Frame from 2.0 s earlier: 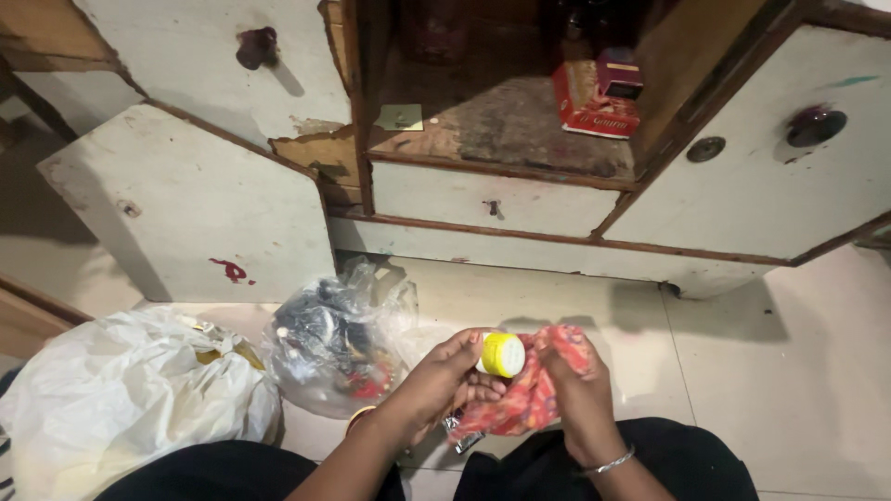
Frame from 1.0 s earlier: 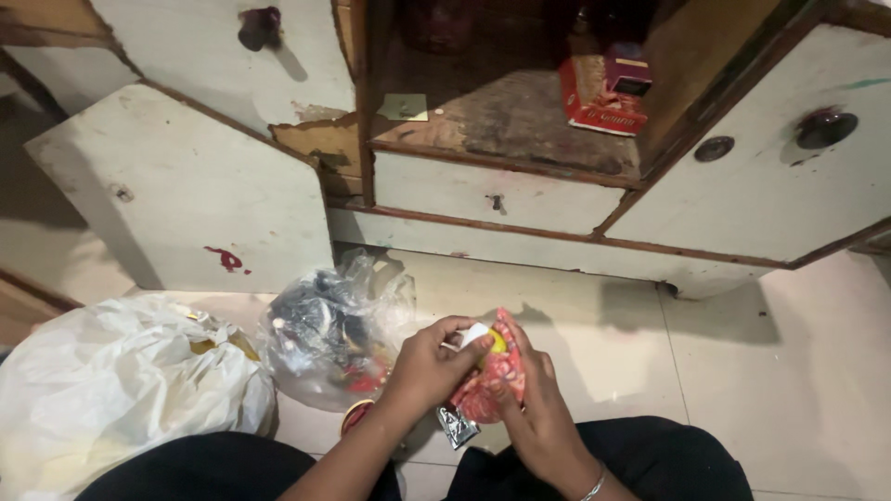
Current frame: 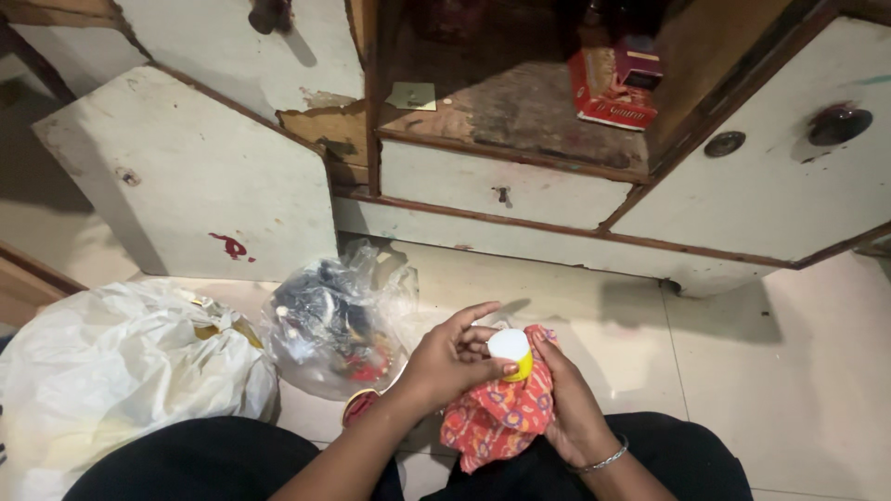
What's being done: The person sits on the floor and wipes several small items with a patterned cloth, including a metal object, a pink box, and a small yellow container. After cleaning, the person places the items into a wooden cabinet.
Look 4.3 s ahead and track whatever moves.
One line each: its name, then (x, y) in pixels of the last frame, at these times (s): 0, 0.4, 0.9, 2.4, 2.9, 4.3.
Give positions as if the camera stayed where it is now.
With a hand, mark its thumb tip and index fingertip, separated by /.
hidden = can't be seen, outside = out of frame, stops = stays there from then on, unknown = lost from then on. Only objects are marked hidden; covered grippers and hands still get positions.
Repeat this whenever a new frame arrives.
small yellow container with white lid: (511, 354) (495, 339) (493, 370) (479, 360) (499, 340) hidden
red-orange patterned cloth: (498, 409) (525, 381) (511, 392) (503, 383) (522, 383) (521, 355)
left hand: (509, 368)/(499, 308) (504, 370)/(492, 318) (492, 398)/(496, 349) (496, 389)/(487, 343) (504, 364)/(487, 313) (482, 383)/(483, 356)
right hand: (538, 337)/(511, 334) (557, 332)/(544, 322) (511, 352)/(508, 329) (495, 369)/(504, 328) (533, 343)/(537, 325) (475, 400)/(474, 356)

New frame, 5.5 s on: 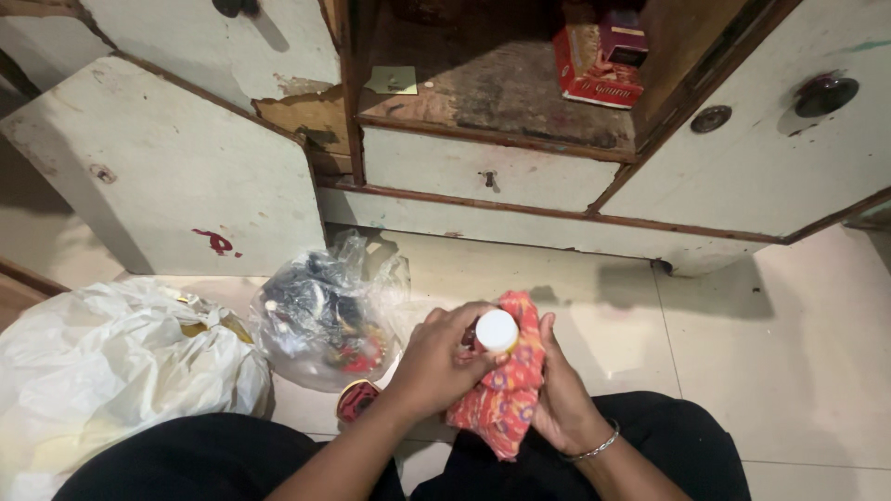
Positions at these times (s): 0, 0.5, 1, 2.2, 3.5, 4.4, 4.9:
small yellow container with white lid: (496, 331) (457, 295) (484, 317) (481, 338) (479, 317) (500, 94) (553, 36)
red-orange patterned cloth: (504, 385) (507, 377) (511, 371) (506, 377) (514, 359) (635, 200) (610, 204)
left hand: (497, 362)/(489, 310) (475, 317)/(455, 281) (485, 342)/(473, 298) (486, 363)/(477, 284) (485, 333)/(471, 293) (529, 115)/(489, 79) (565, 42)/(554, 14)
right hand: (544, 320)/(490, 319) (536, 332)/(511, 313) (518, 343)/(498, 319) (499, 349)/(503, 322) (529, 335)/(519, 307) (530, 181)/(547, 102) (486, 176)/(517, 130)

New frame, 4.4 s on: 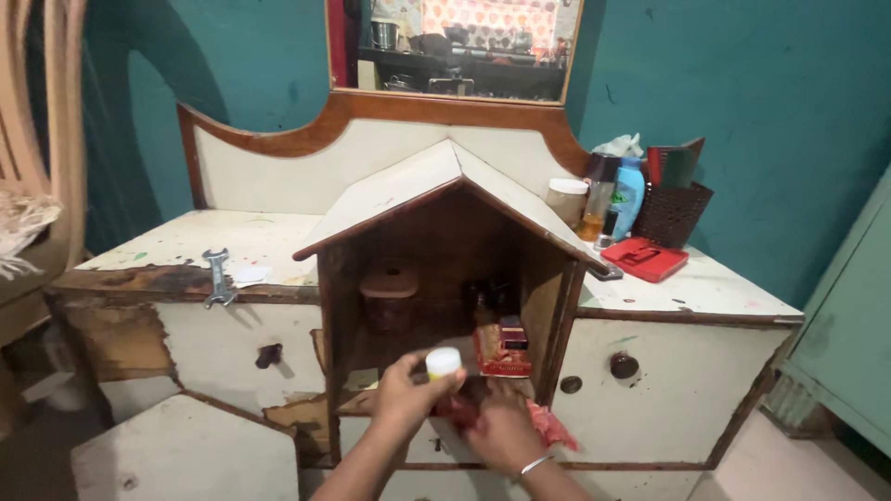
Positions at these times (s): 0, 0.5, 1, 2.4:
small yellow container with white lid: (444, 366) (483, 325) (482, 308) (498, 302)
red-orange patterned cloth: (540, 424) (537, 431) (537, 422) outside
left hand: (458, 377)/(437, 359) (489, 330)/(481, 315) (485, 321)/(471, 306) outside
right hand: (471, 418)/(473, 368) (448, 419)/(466, 385) (449, 411)/(464, 376) outside

